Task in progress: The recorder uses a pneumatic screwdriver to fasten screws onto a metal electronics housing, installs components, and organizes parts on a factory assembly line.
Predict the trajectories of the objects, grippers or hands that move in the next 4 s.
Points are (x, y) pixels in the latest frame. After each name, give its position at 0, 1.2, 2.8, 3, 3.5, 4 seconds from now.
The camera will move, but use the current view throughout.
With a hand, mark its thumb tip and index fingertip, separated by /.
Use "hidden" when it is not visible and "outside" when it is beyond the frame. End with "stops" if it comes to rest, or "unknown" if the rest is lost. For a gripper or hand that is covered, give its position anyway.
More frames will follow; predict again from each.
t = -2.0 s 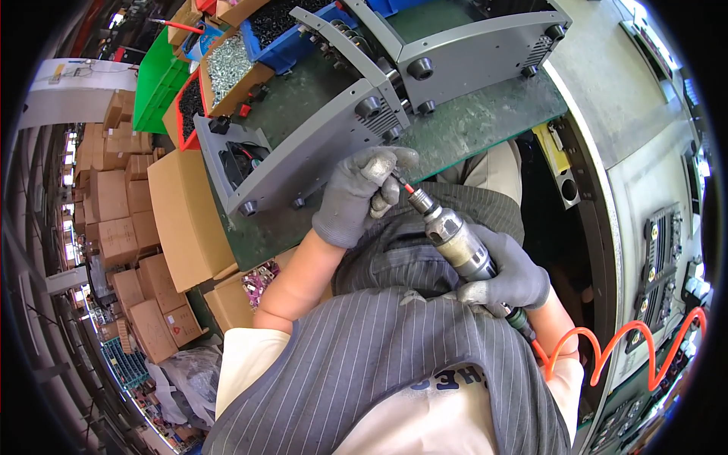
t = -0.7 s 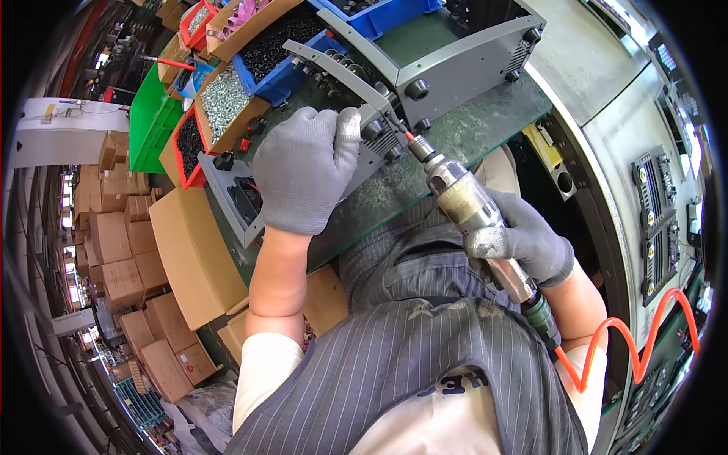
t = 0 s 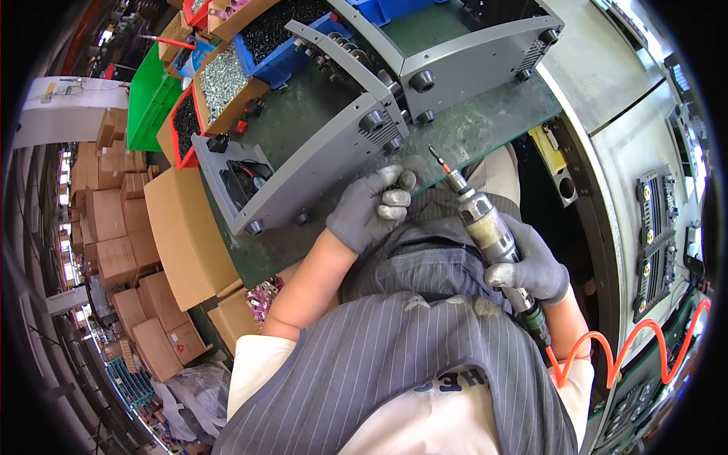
pneumatic screwdriver: (490, 235) (481, 254) (455, 203) (468, 213) (462, 220) (589, 249)
left hand: (392, 173)/(412, 163) (402, 169)/(412, 150) (333, 169)/(328, 146) (203, 81)/(221, 86) (159, 131)/(168, 125) (260, 44)/(276, 12)
right hand: (488, 284)/(478, 229) (482, 299)/(463, 255) (451, 235)/(450, 203) (472, 251)/(466, 208) (472, 254)/(466, 209) (579, 256)/(580, 257)

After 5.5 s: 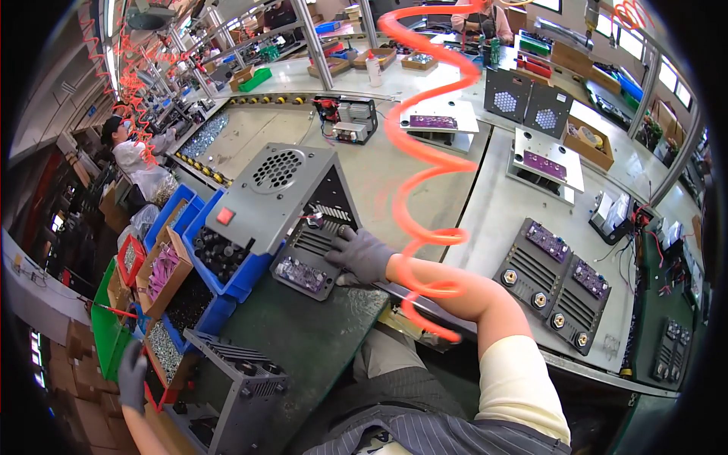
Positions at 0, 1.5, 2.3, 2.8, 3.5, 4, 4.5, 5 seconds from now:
gray metal electronics housing: (231, 392) (299, 181) (237, 147) stops
gray metal electronics housing: (293, 216) (407, 183) (369, 171) (271, 157) stops
yellow utility knife: hidden hidden hidden hidden hidden (598, 324) (586, 314) (588, 325)
left hand: (145, 362)/(141, 344) (260, 163)/(270, 156) (287, 304)/(281, 285) (283, 307)/(278, 290) (272, 298)/(271, 283) (382, 307)/(383, 278) (379, 275)/(367, 244) (379, 279)/(369, 250)
right hand: (339, 281)/(328, 254) (445, 239)/(452, 212) (421, 259)/(416, 213) (345, 221)/(340, 193) (620, 334)/(629, 342) (577, 324)/(588, 327) (597, 306)/(612, 303) (592, 314)/(602, 308)

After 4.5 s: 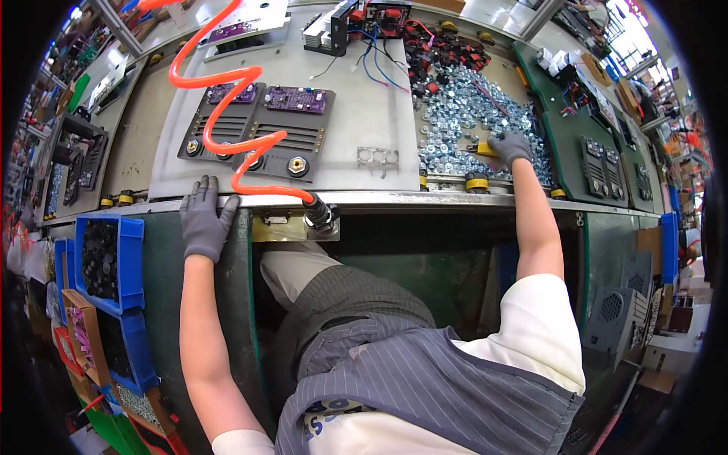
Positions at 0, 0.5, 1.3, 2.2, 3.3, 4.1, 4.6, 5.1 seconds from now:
pink-sleeved metal strip: hidden hidden hidden hidden (69, 339) (200, 297) (176, 232) hidden
pink-sleeved metal strip: hidden hidden hidden hidden (68, 351) (203, 294) (190, 306) hidden
yellow utility knife: (485, 149) (492, 160) hidden hidden hidden (489, 168) (489, 168) hidden
left hand: (238, 200)/(214, 178) (239, 204)/(217, 181) (309, 170)/(301, 154) (132, 266)/(122, 251) (74, 334)/(75, 341) (205, 318)/(190, 311) (159, 234)/(158, 225) (233, 145)/(226, 143)
right hand: (493, 139)/(510, 132) (491, 147)/(501, 141) (455, 126)/(443, 122) (391, 106)/(375, 109) (405, 103)/(394, 104) (398, 110)/(385, 100) (360, 125)/(341, 105) (275, 151)/(259, 147)

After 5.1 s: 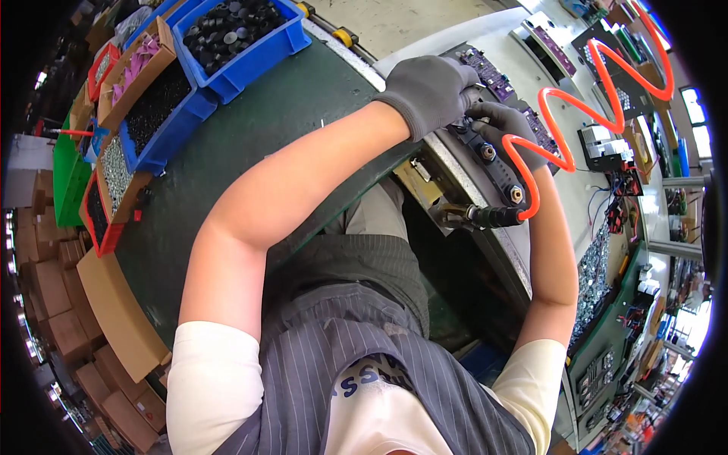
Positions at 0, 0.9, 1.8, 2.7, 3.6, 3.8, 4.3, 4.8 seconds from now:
pink-sleeved metal strip: hidden hidden (335, 159) hidden hidden (548, 186) (504, 113) (504, 113)
left hand: (478, 93)/(468, 82) (476, 93)/(469, 77) (315, 157)/(313, 141) (532, 181)/(533, 167) (543, 183)/(544, 163) (520, 171)/(523, 142) (488, 172)/(486, 143) (452, 118)/(454, 98)
right hand: (481, 128)/(471, 109) (475, 111)/(484, 107) (546, 162)/(535, 149) (528, 203)/(524, 186) (526, 196)/(533, 195) (544, 202)/(551, 212) (558, 263)/(558, 270) (527, 192)/(522, 205)

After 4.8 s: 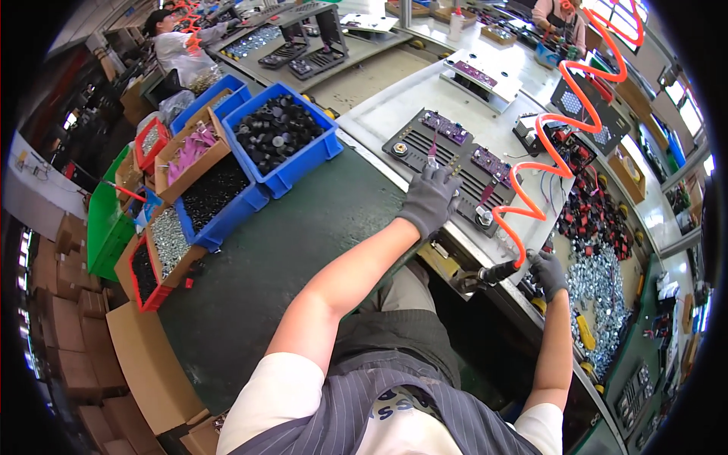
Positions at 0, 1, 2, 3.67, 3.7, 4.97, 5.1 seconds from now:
gray vented metal plate: hidden hidden outside (308, 288) stops
gray vented metal plate: hidden hidden outside (352, 246) (352, 244) (347, 240) (347, 240)
left hand: (460, 201)/(459, 184) (410, 213)/(426, 174) (415, 220)/(432, 180) (298, 336)/(310, 317) (308, 347)/(314, 319) (336, 349)/(340, 317) (339, 353)/(340, 317)
right hand: (532, 250)/(530, 263) outside outside (397, 239)/(405, 210) (392, 240)/(401, 210) (277, 143)/(269, 125) (277, 145)/(268, 124)

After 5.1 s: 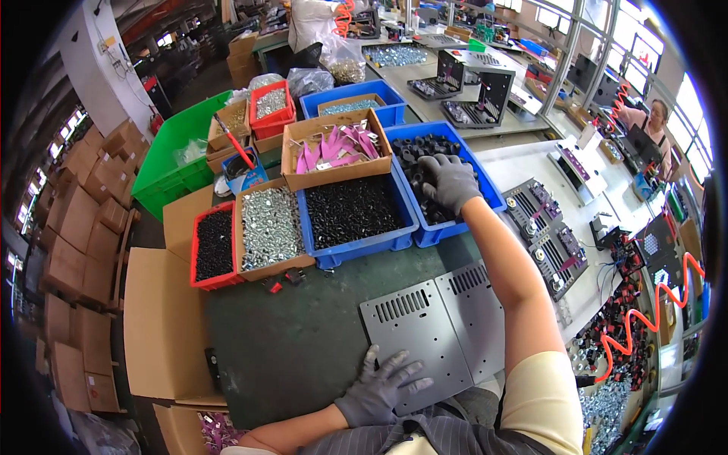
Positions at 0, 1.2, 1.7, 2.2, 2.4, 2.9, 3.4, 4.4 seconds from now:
pneumatic screwdriver: (581, 381) (581, 381) (581, 381) (581, 381) (581, 381) (581, 381) (581, 381) (549, 374)
handful of black rubber feet: (432, 177) (448, 241) (435, 323) (454, 321) (451, 323) (438, 327) stops
left hand: (413, 411)/(431, 379) (416, 415)/(433, 373) (433, 352)/(425, 290) (435, 335)/(442, 317) (429, 337)/(435, 316) (423, 319)/(422, 298) (415, 314)/(419, 297) (300, 238)/(294, 222)
right hand: (427, 186)/(426, 160) (440, 248)/(433, 230) (438, 349)/(449, 290) (472, 335)/(485, 305) (486, 324)/(490, 303) (476, 234)/(478, 213) (460, 359)/(462, 347) (542, 385)/(546, 375)

